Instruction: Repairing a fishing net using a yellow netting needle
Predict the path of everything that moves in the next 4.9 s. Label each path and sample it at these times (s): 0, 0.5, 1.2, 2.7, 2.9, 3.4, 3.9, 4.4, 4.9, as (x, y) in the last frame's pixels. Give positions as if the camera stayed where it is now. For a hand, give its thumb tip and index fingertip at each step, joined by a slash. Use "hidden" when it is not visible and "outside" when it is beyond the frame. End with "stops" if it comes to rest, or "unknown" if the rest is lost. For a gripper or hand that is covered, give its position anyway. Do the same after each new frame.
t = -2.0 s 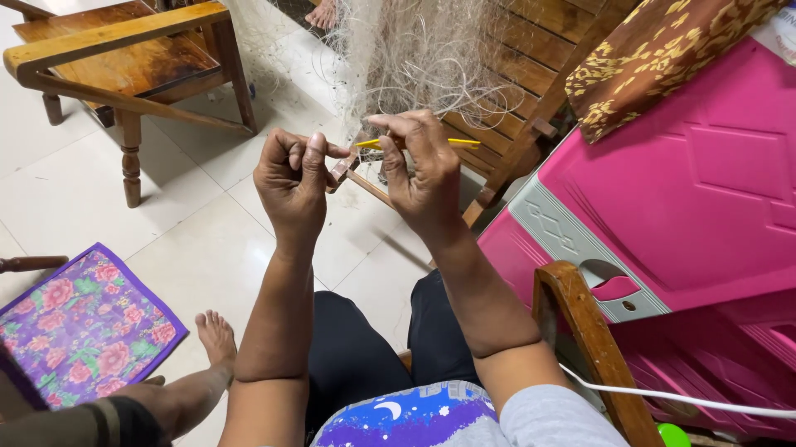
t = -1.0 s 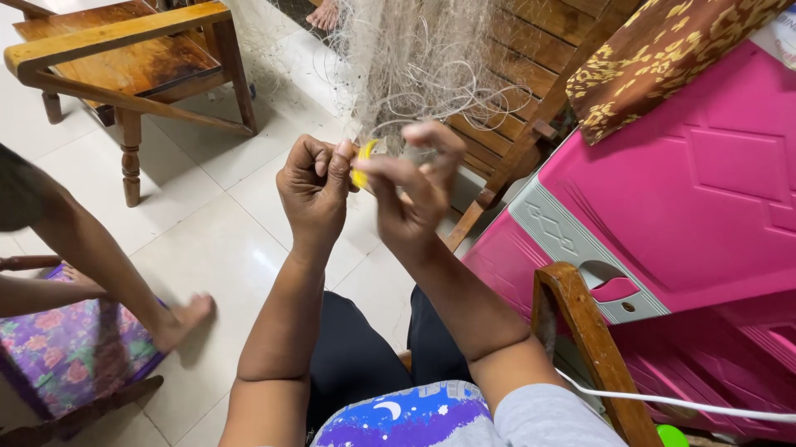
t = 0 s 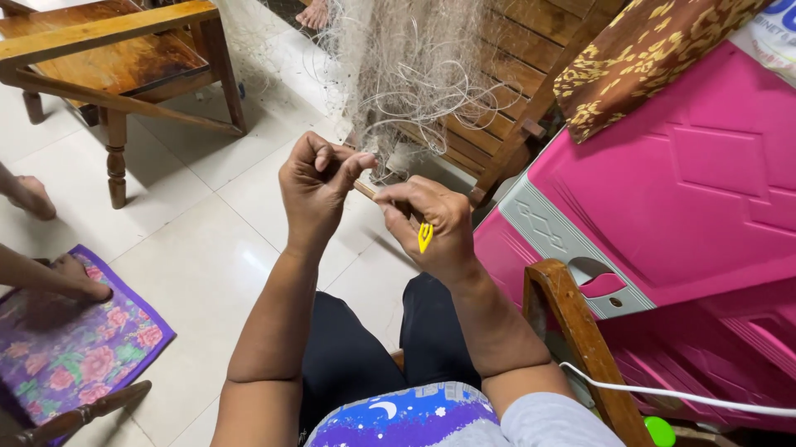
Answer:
yellow netting needle: (425, 235) (566, 127) (646, 122) (379, 249) (371, 292) (385, 304) (485, 312) (427, 148) (423, 154)
translucent nylon fishing net: (408, 72) (416, 68) (449, 81) (450, 89) (453, 89) (463, 91) (447, 76) (436, 56) (445, 48)
left hand: (374, 152)/(330, 169) (479, 164)/(456, 191) (557, 175)/(546, 189) (502, 183)/(483, 186) (494, 179)/(478, 190) (489, 194)/(483, 204) (406, 165)/(417, 176) (374, 158)/(383, 169) (376, 159)/(385, 167)
right hand: (379, 203)/(374, 198) (575, 158)/(571, 99) (636, 117)/(606, 108) (372, 244)/(361, 242) (358, 296)/(344, 301) (369, 330)/(362, 331) (477, 321)/(479, 325) (433, 148)/(429, 139) (423, 151)/(421, 146)

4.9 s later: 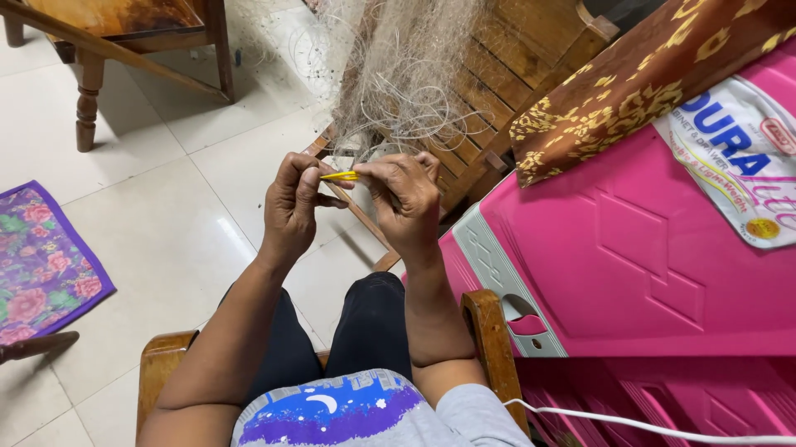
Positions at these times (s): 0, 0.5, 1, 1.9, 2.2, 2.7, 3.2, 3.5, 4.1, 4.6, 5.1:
yellow netting needle: (353, 176) (394, 252) (353, 228) (313, 261) (313, 264) (323, 271) (332, 271) (338, 270) (342, 269) (365, 266) (406, 247)
translucent nylon fishing net: (400, 75) (406, 75) (423, 79) (432, 92) (424, 93) (426, 86) (428, 86) (426, 87) (429, 75) (439, 77) (440, 82)
left hand: (312, 170)/(323, 178) (337, 176)/(347, 187) (319, 177)/(329, 189) (295, 176)/(304, 183) (277, 179)/(277, 170) (310, 181)/(308, 179) (311, 189)/(314, 190) (321, 187)/(323, 185) (349, 185)/(338, 156) (347, 192)/(353, 151) (315, 224)/(322, 151)
right hand: (354, 174)/(352, 168) (385, 274)/(390, 270) (334, 224)/(329, 193) (268, 256)/(266, 218) (271, 260)/(268, 240) (278, 265)/(278, 257) (290, 272)/(283, 256) (294, 265)/(294, 265) (288, 269)/(282, 249) (311, 264)/(308, 255) (381, 230)/(365, 228)

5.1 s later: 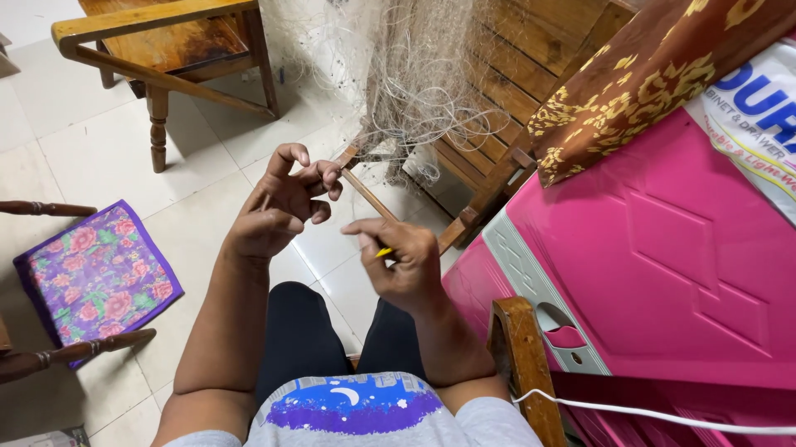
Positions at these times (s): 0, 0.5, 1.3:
yellow netting needle: (387, 252) (400, 233) (344, 264)
left hand: (303, 230)/(307, 159) (295, 222)/(291, 162) (337, 195)/(338, 172)
right hand: (361, 235)/(344, 234) (379, 218)/(359, 220) (320, 246)/(302, 238)

